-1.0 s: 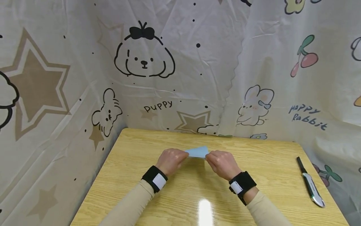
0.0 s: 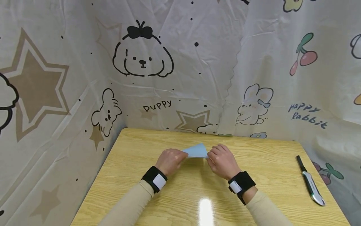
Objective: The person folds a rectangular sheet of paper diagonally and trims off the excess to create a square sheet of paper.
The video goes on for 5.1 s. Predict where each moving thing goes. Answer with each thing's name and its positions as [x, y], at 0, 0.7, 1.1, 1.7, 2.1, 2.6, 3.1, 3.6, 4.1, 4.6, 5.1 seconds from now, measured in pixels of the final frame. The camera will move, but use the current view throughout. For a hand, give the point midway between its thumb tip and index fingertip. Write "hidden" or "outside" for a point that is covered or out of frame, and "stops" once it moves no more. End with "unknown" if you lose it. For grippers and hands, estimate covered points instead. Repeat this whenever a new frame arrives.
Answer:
left hand: [182, 156] [187, 156] [187, 156] [184, 156] [182, 155] [178, 155] [175, 156] [174, 155] [189, 155] [189, 157] [190, 158]
right hand: [202, 156] [194, 155] [196, 154] [198, 155] [199, 154] [200, 155] [201, 155] [202, 155] [197, 154] [193, 157] [197, 159]

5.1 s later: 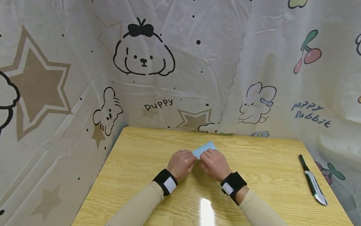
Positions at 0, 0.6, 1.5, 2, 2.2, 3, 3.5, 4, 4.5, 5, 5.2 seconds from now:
light blue sheet of paper: [202, 149] [200, 151] [200, 150] [200, 151] [200, 151] [206, 154] [214, 152] [209, 153] [205, 150] [203, 142] [203, 141]
left hand: [191, 158] [186, 158] [189, 158] [191, 159] [188, 160] [176, 160] [165, 159] [179, 157] [178, 148] [181, 145] [185, 149]
right hand: [199, 158] [208, 158] [198, 158] [195, 158] [196, 159] [204, 158] [213, 157] [208, 158] [207, 154] [211, 146] [211, 144]

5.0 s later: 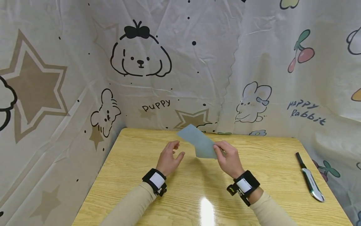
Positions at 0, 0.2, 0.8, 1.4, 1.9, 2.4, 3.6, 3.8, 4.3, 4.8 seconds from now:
light blue sheet of paper: [200, 142] [200, 140] [205, 148] [205, 161] [203, 168] stops
left hand: [178, 145] [182, 149] [185, 155] [186, 163] [187, 169] [190, 173] stops
right hand: [208, 145] [208, 144] [211, 143] [208, 157] [206, 166] [206, 170] [257, 152] [270, 154] [290, 166] [291, 172]

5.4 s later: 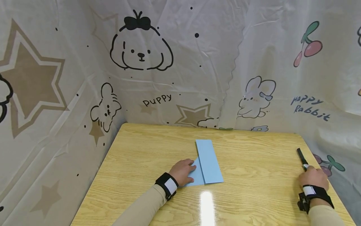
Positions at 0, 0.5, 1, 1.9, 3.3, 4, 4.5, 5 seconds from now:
light blue sheet of paper: [206, 164] [206, 164] [206, 164] [194, 155] [195, 154] hidden hidden [195, 153]
black and silver utility knife: [310, 173] [311, 174] [290, 160] [230, 165] [223, 172] [227, 170] [233, 168] [229, 165]
left hand: [191, 171] [191, 171] [191, 170] [186, 165] [191, 163] unknown
right hand: [299, 171] [301, 171] [282, 158] [223, 163] [216, 170] [220, 168] [226, 166] [222, 164]

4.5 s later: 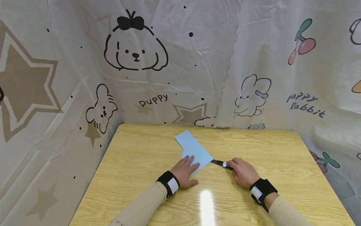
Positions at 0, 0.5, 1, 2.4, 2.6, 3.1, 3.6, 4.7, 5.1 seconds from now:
black and silver utility knife: [230, 166] [226, 164] [231, 165] [223, 164] [223, 164] [227, 164] [221, 162] [219, 162] [226, 161]
right hand: [223, 165] [220, 163] [224, 164] [217, 163] [217, 162] [221, 162] [215, 161] [214, 160] [219, 161]

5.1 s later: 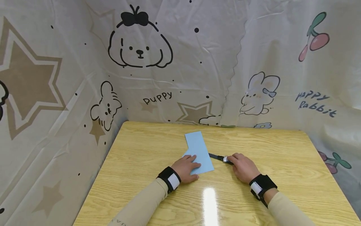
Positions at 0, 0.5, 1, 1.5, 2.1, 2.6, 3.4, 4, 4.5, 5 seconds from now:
black and silver utility knife: [231, 161] [224, 160] [227, 160] [228, 160] [221, 158] [226, 159] [220, 157] [224, 156] [220, 154] [224, 154]
right hand: [224, 160] [218, 159] [221, 158] [222, 158] [215, 157] [220, 158] [215, 156] [217, 155] [214, 153] [218, 153]

